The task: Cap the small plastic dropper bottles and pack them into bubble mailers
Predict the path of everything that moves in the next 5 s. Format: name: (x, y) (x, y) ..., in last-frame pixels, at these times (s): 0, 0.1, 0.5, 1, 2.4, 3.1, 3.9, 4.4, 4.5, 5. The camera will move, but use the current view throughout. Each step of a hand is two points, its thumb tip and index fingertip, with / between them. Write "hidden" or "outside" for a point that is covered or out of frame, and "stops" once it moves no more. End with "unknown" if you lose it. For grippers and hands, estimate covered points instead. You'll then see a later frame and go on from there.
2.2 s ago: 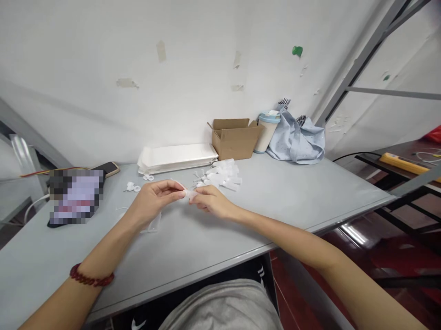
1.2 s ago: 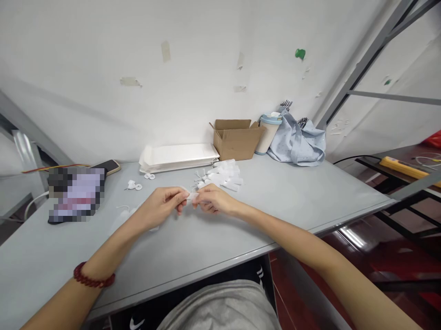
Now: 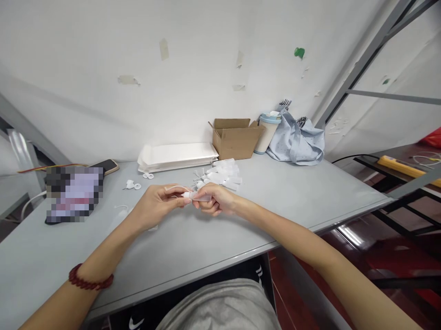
translucent dropper bottle: (194, 195) (194, 196) (193, 197) (194, 195) (190, 193) (195, 188) (215, 166) hidden hidden hidden
left hand: (193, 198)/(192, 199) (193, 200)/(194, 196) (192, 195)/(185, 207) (192, 196)/(190, 204) (188, 189)/(182, 206) (188, 189)/(183, 202) (140, 185)/(142, 185) (134, 191)/(142, 184) (135, 193)/(143, 186) (142, 192)/(149, 191)
right hand: (194, 198)/(199, 206) (194, 197)/(199, 206) (194, 198)/(200, 206) (194, 196)/(199, 206) (189, 195)/(189, 195) (192, 182)/(208, 191) (215, 172)/(215, 173) (196, 192)/(196, 192) (187, 204)/(186, 203) (157, 228)/(158, 223)

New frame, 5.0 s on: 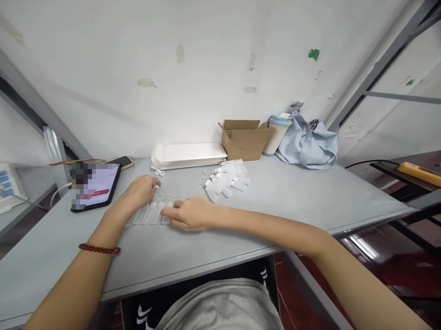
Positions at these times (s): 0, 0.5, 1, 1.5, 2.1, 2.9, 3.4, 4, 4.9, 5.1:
translucent dropper bottle: (167, 212) (196, 191) (201, 188) (203, 192) (205, 191) (203, 186) (203, 185) (205, 184) (213, 172) (219, 173)
small white bottle cap: (156, 186) (170, 175) (190, 184) (197, 191) (199, 190) (197, 186) (198, 185) (200, 184) (207, 171) hidden
left hand: (154, 187)/(160, 187) (176, 177)/(172, 181) (196, 187)/(193, 184) (199, 191)/(197, 193) (200, 189)/(198, 202) (200, 184)/(195, 196) (202, 184)/(199, 199) (199, 186)/(199, 201) (155, 177)/(155, 173) (144, 179)/(146, 175)
right hand: (168, 222)/(169, 217) (193, 201)/(195, 198) (202, 193)/(214, 189) (204, 196)/(217, 190) (205, 192)/(216, 188) (202, 184)/(203, 188) (204, 182)/(201, 185) (205, 182)/(201, 183) (213, 176)/(209, 171) (220, 176)/(216, 175)

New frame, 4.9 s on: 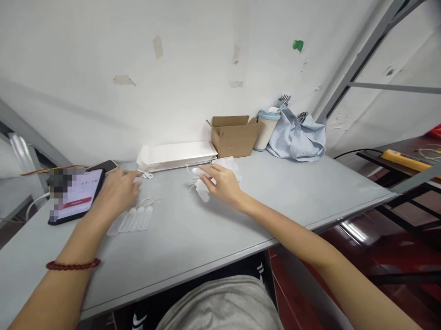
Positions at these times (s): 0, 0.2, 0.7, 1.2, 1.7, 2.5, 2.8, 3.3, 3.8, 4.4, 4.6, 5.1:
translucent dropper bottle: (201, 171) (208, 172) (202, 180) hidden hidden hidden hidden hidden hidden hidden hidden hidden
translucent dropper bottle: (147, 218) (147, 218) (147, 218) (145, 216) (168, 199) (188, 187) stops
small white bottle cap: (129, 183) (129, 183) (141, 186) (143, 173) (132, 164) (176, 186) (179, 189) (176, 187) (176, 189) stops
small white bottle cap: (130, 187) (131, 187) (137, 191) (144, 197) stops
left hand: (142, 181)/(143, 176) (131, 183)/(133, 179) (145, 187)/(147, 186) (150, 173)/(146, 171) (138, 163)/(138, 164) (181, 183)/(181, 188) (183, 187)/(183, 190) (183, 187)/(182, 188) (183, 191)/(184, 192) (184, 189)/(185, 190) (182, 185)/(181, 193) (182, 187)/(176, 202)
right hand: (202, 175)/(198, 171) (210, 174)/(207, 174) (199, 180)/(197, 180) (142, 219)/(155, 221) (167, 209)/(181, 212) (194, 189)/(196, 186) (194, 190)/(196, 188) (187, 197)/(198, 191) stops

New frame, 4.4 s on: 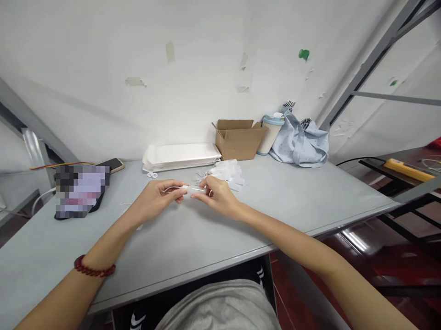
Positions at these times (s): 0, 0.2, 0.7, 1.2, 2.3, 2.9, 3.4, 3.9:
translucent dropper bottle: (194, 191) (194, 190) (193, 191) (194, 191) (194, 190) (207, 175) (209, 172) hidden
translucent dropper bottle: (142, 218) (142, 218) (142, 218) (142, 218) (142, 218) (142, 218) (142, 218) (155, 211)
small white bottle cap: (185, 189) (186, 189) (184, 191) (187, 191) (188, 191) (201, 172) hidden hidden
small white bottle cap: (149, 196) (149, 196) (149, 196) (149, 196) (149, 196) (149, 196) (155, 192) (157, 185)
left hand: (190, 189)/(189, 190) (188, 185)/(186, 194) (187, 187)/(180, 202) (192, 193)/(192, 195) (189, 187)/(184, 203) (152, 184)/(156, 182) (157, 195)/(160, 191) (160, 188)/(161, 186)
right hand: (191, 196)/(201, 192) (191, 196)/(201, 191) (193, 196)/(200, 191) (193, 193)/(202, 193) (194, 193)/(199, 190) (205, 178)/(209, 177) (211, 177)/(209, 178) (156, 213)/(165, 213)

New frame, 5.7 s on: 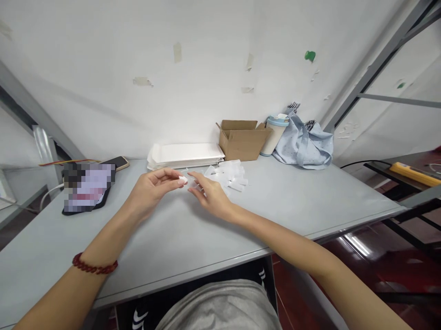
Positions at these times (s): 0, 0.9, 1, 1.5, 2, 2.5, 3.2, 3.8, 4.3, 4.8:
small white bottle cap: (183, 180) (181, 178) (182, 178) (183, 180) (183, 183) (185, 185) (187, 184) (188, 184) (187, 185) (191, 189)
left hand: (186, 181)/(183, 178) (182, 177)/(178, 175) (185, 179)/(179, 175) (185, 180)/(180, 179) (185, 179)/(180, 193) (188, 185)/(188, 187) (190, 184)/(188, 190) (190, 183)/(187, 190) (190, 182)/(186, 196) (193, 190)/(189, 199)
right hand: (190, 189)/(187, 175) (191, 189)/(184, 180) (192, 187)/(185, 178) (197, 188)/(186, 183) (194, 182)/(188, 182) (195, 181)/(192, 181) (195, 179)/(193, 180) (193, 179)/(196, 191) (191, 187)/(191, 188) (195, 184)/(198, 194)

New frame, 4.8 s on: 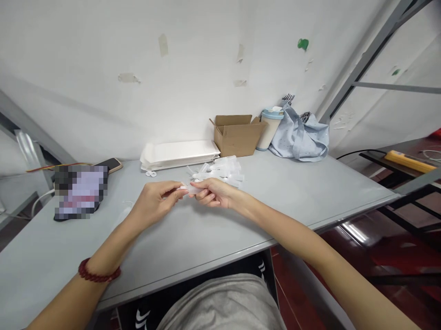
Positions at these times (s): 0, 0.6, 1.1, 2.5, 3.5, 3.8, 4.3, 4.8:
translucent dropper bottle: hidden hidden hidden (134, 218) (164, 198) (181, 189) (185, 182) (184, 182)
small white bottle cap: (153, 174) (153, 174) (153, 174) (155, 173) (152, 171) (170, 179) (176, 177) (176, 180)
left hand: (187, 189)/(184, 198) (187, 185)/(178, 202) (186, 183)/(177, 201) (149, 183)/(154, 180) (153, 168)/(156, 168) (172, 177)/(173, 174) (178, 177)/(175, 175) (179, 181)/(174, 177)
right hand: (190, 183)/(193, 193) (186, 181)/(192, 191) (183, 183)/(192, 198) (165, 214)/(164, 207) (159, 210)/(173, 213) (180, 200)/(192, 200) (186, 188)/(189, 183) (192, 182)/(190, 184)

